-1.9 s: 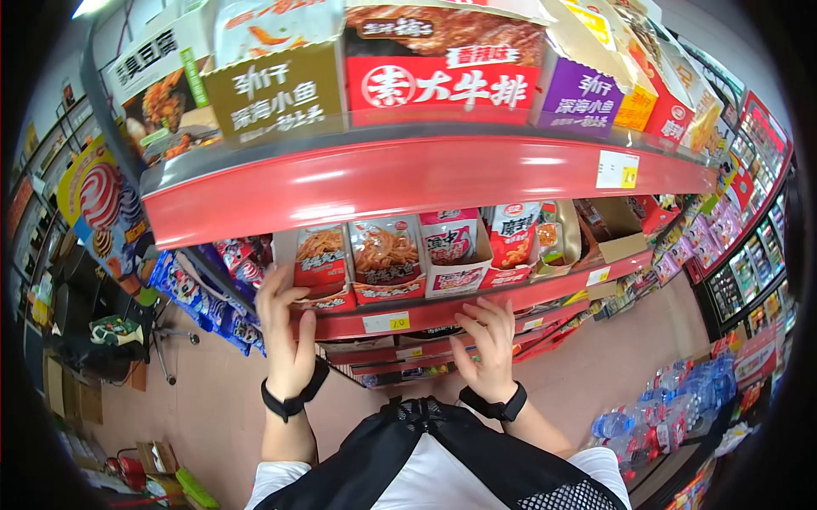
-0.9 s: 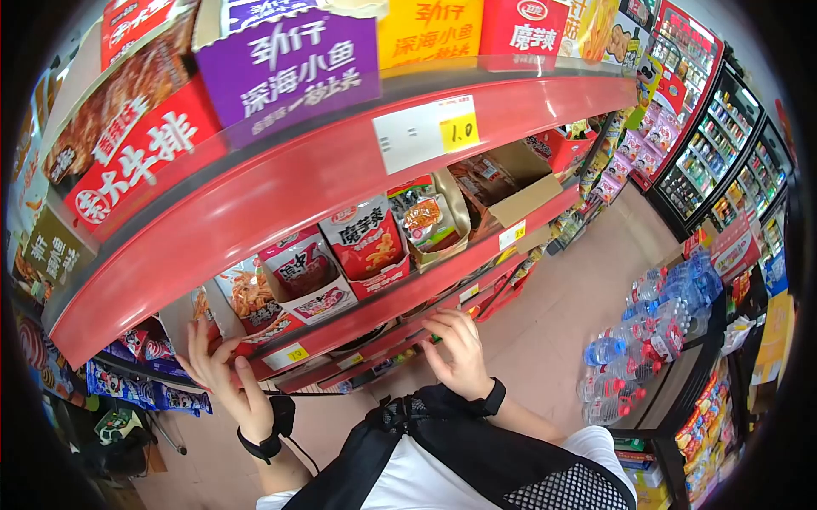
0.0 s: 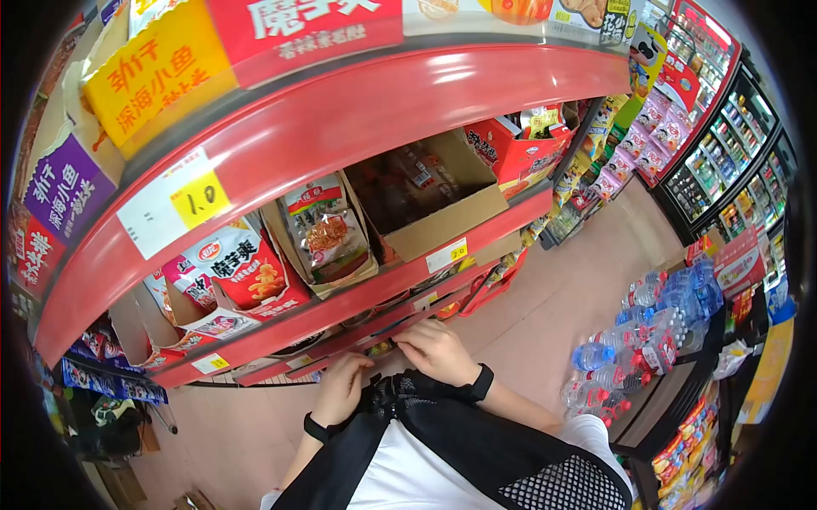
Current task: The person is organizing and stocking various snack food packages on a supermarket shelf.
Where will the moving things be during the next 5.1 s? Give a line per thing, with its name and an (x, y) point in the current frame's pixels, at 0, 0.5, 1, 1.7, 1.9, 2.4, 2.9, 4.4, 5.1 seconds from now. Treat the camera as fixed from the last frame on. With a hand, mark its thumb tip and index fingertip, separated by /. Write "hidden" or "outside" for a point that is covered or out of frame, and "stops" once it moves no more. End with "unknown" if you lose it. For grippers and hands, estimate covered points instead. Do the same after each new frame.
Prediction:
left hand: (358, 371)/(368, 365) (383, 376)/(393, 368) (362, 397)/(372, 391) (367, 431)/(377, 429) (379, 433)/(390, 431) (505, 386)/(513, 382) (641, 331)/(644, 328) (683, 233)/(681, 233) (685, 187)/(682, 189)
right hand: (404, 346)/(400, 339) (422, 357)/(418, 352) (403, 368)/(405, 364) (469, 402)/(472, 386) (490, 423)/(498, 409) (569, 391)/(581, 375) (647, 337)/(653, 325) (692, 251)/(691, 243) (687, 201)/(685, 197)

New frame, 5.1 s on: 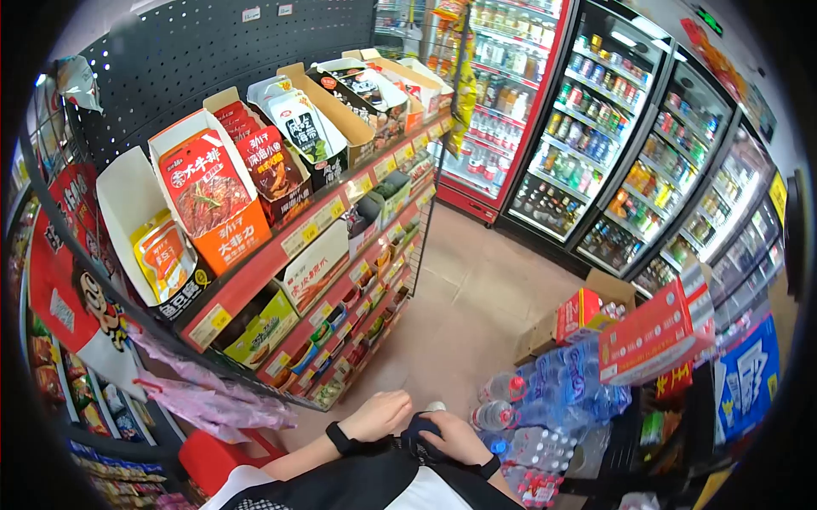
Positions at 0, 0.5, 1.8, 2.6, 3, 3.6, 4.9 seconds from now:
left hand: (409, 407)/(405, 409) (420, 331)/(419, 330) (425, 203)/(427, 202) (433, 211)/(433, 209) (428, 211)/(428, 210) (420, 219)/(422, 218) (431, 196)/(432, 191)
right hand: (422, 433)/(422, 416) (468, 328)/(459, 315) (459, 140)/(456, 133) (446, 115)/(445, 98) (448, 114)/(447, 97) (445, 105)/(440, 91) (444, 107)/(440, 84)

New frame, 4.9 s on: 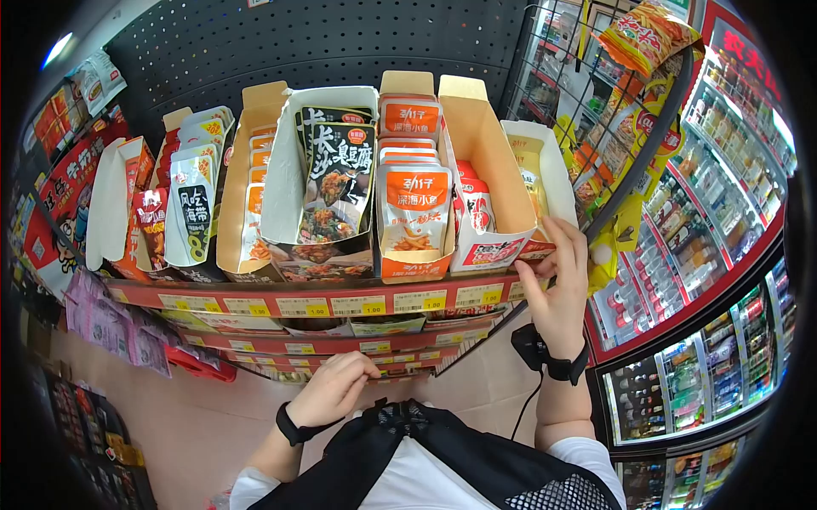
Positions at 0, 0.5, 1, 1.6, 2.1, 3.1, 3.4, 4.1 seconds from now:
gold and white display box of yellow snack packets: (541, 185) (546, 182) (572, 272) (627, 345) (563, 273) (483, 186) stops
red and white display box with tan interior: (485, 185) (485, 185) (482, 175) (533, 174) (541, 172) stops
left hand: (365, 379)/(375, 375) (453, 320)/(482, 314) (476, 296)/(501, 277) (556, 277)/(569, 261) (430, 384)/(460, 376) (352, 383)/(367, 374) (356, 383)/(371, 375) (357, 388)/(372, 378)
right hand: (526, 266)/(548, 217) (536, 246)/(552, 225) (563, 363)/(589, 348) (617, 434)/(637, 421) (552, 385)/(595, 370) (471, 273)/(482, 235) (512, 251)/(543, 207) (496, 260)/(513, 249)

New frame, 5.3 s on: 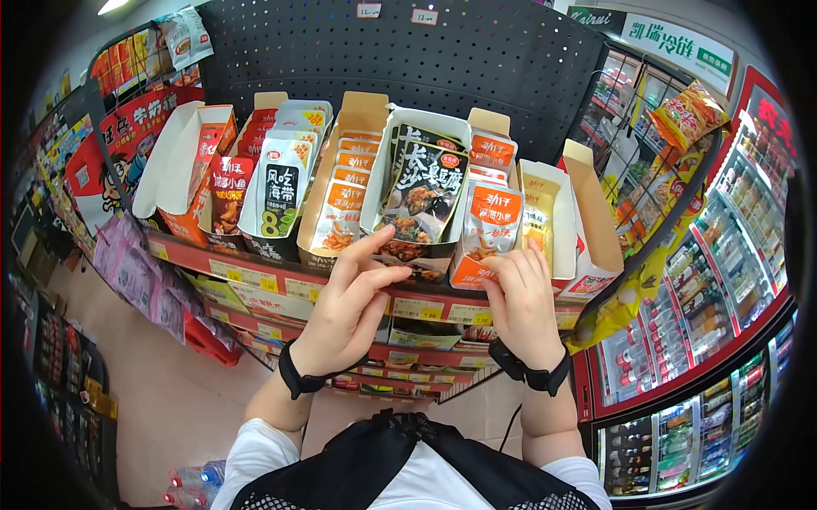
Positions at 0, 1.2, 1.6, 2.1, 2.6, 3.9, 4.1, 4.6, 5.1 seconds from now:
black display box of stinky tofu packets: (419, 194) (419, 194) (419, 194) (417, 198) (445, 129) (348, 184) stops
brown cardboard display box of orange fish snack packets: (346, 182) (346, 182) (346, 182) (343, 186) (352, 178) (420, 180) stops
left hand: (374, 294)/(402, 273) (407, 283)/(418, 269) (356, 291)/(369, 256) (333, 274)/(345, 249) (359, 272)/(371, 247) (315, 381)/(329, 363) (320, 381)/(333, 363) (303, 408)/(311, 390) (251, 377)/(260, 359)
right hand: (491, 283)/(487, 265) (485, 279)/(482, 265) (474, 293)/(481, 260) (419, 279)/(416, 233) (446, 241)/(469, 205) (342, 263)/(335, 233) (351, 266)/(341, 227) (324, 334)/(310, 312) (315, 324)/(307, 307)

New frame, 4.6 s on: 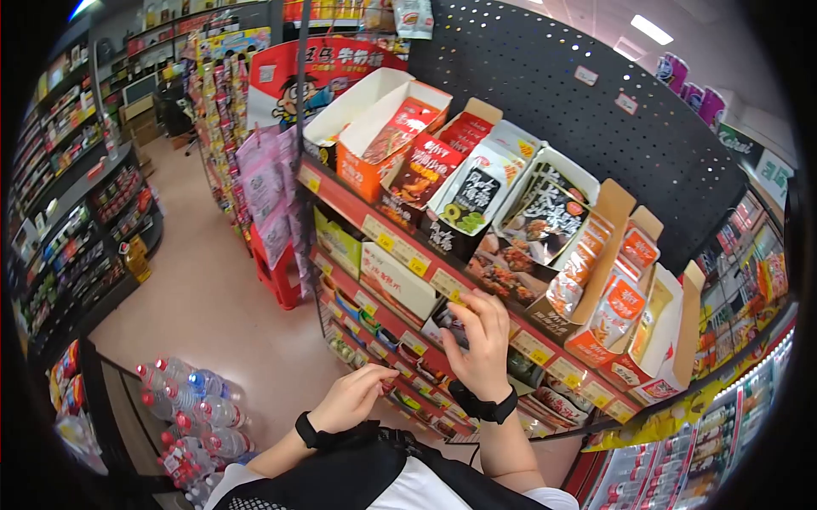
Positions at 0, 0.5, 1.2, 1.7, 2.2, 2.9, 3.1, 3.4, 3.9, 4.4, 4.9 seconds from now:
orange display box of vegetarian steak packets: (394, 138) (394, 138) (395, 136) (392, 112) (387, 85) (361, 91) (361, 115) (357, 121) stops
black and white display box of yellow fish tofu packets: (347, 117) (347, 117) (351, 115) (354, 118) (373, 174) (394, 148) stops
left hand: (378, 384)/(397, 372) (342, 334)/(362, 323) (307, 158)/(318, 136) (315, 151)/(324, 142) (356, 185)/(366, 166) (286, 225)/(298, 214) (286, 232)/(297, 225) (285, 234)/(295, 232) (289, 245)/(300, 248) (304, 265)/(315, 270) (306, 263)/(319, 265)
right hand: (449, 331)/(454, 307) (448, 319)/(455, 302) (357, 176)/(359, 149) (355, 141)/(357, 114) (348, 115)/(345, 84) (322, 122)/(319, 101) (326, 135)/(326, 124) (320, 150)/(320, 131) (378, 249)/(381, 228) (379, 286)/(388, 267) (366, 314)/(378, 302)

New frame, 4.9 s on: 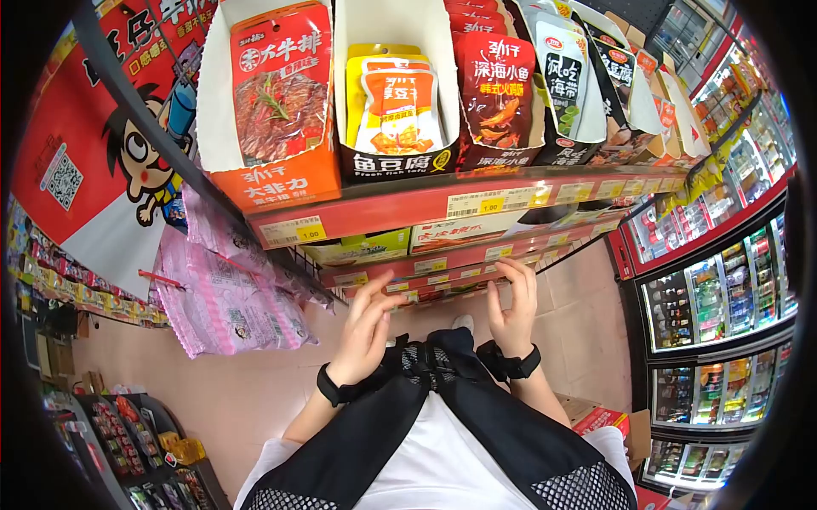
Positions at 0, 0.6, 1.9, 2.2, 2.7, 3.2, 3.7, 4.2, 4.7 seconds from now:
white display box of green snack packets: (462, 233) (460, 233) (546, 291) (587, 289) (551, 291) (455, 309) (405, 309) (369, 267) (357, 247)
lime green snack display box: (360, 249) (369, 248) (380, 245) (445, 234) (499, 224) (454, 242) stops
left hand: (383, 312)/(401, 299) (364, 280)/(361, 241) (350, 254)/(359, 233) (422, 250)/(431, 224) (440, 264)/(448, 233) (372, 328)/(368, 294) (351, 344)/(349, 318) (334, 336)/(328, 315) (366, 345)/(366, 323)
right hand: (492, 284)/(500, 264) (478, 253)/(498, 213) (572, 344)/(591, 331) (604, 347)/(628, 337) (587, 349)/(610, 338) (497, 368)/(512, 355) (451, 363)/(455, 348) (396, 293)/(401, 277) (367, 242)/(366, 223)

